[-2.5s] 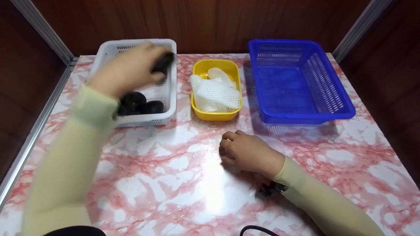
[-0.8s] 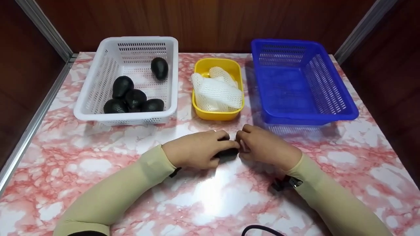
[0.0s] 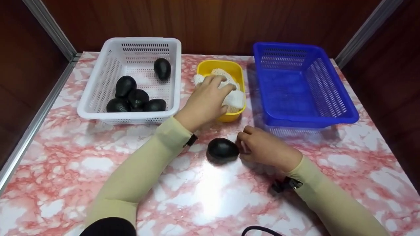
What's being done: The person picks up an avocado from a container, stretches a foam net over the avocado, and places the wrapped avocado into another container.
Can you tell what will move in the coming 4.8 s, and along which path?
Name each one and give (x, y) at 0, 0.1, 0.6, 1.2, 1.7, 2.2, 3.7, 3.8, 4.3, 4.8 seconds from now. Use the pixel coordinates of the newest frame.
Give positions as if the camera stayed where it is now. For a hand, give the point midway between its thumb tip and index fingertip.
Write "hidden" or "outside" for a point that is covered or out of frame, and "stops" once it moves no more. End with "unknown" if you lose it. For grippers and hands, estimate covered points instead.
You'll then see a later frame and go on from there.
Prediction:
white foam net sleeve: (230, 96) (230, 96) (225, 96) (217, 108) (193, 145) (192, 151) stops
left hand: (234, 96) (233, 95) (228, 94) (210, 112) (187, 139) (199, 141) (194, 142) (196, 143) stops
right hand: (243, 149) (244, 149) (244, 149) (243, 149) (244, 148) (243, 147) (243, 149) (243, 148) (244, 148) (237, 137)

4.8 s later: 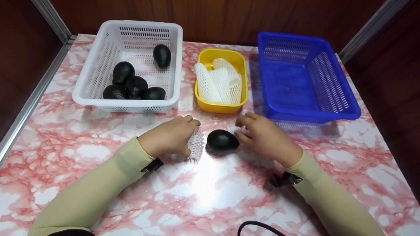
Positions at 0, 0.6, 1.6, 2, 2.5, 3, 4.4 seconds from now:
dark green avocado: (222, 141) (218, 143) (207, 134) stops
white foam net sleeve: (195, 144) (196, 145) (197, 150) (198, 149) (198, 147) (199, 134) (203, 136)
left hand: (196, 136) (196, 138) (200, 135) (199, 135) (202, 129) (208, 128) (205, 139)
right hand: (237, 129) (214, 140) (213, 131) (211, 131) (214, 131) (217, 132) (219, 134)

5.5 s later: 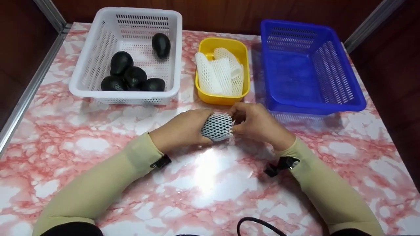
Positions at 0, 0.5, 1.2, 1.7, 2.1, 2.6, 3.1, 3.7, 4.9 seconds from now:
dark green avocado: (216, 127) (213, 129) (218, 127) (214, 129) (212, 129) (228, 111) (240, 97) (232, 104) (289, 14)
white foam net sleeve: (217, 127) (216, 129) (221, 127) (214, 129) (210, 129) (228, 113) (239, 100) (230, 104) (285, 13)
left hand: (219, 127) (213, 129) (220, 127) (219, 128) (201, 133) (193, 137) stops
right hand: (233, 122) (230, 124) (236, 126) (214, 126) (215, 127) (232, 100) (244, 87) (235, 96) (292, 17)

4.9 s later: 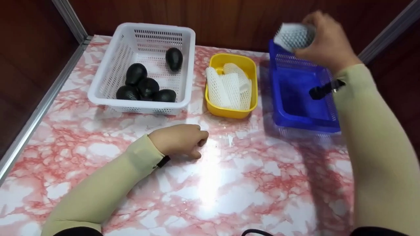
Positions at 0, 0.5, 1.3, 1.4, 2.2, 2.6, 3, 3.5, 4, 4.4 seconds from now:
dark green avocado: (299, 37) (288, 58) (287, 68) (293, 68) stops
white foam net sleeve: (295, 37) (286, 58) (285, 68) (293, 68) stops
left hand: (201, 148) (201, 149) (201, 148) (201, 148) (201, 148) (201, 148) (201, 149) (203, 147) (208, 99) (193, 42)
right hand: (301, 38) (292, 57) (290, 61) (291, 57) (244, 105) (228, 153) (227, 159) stops

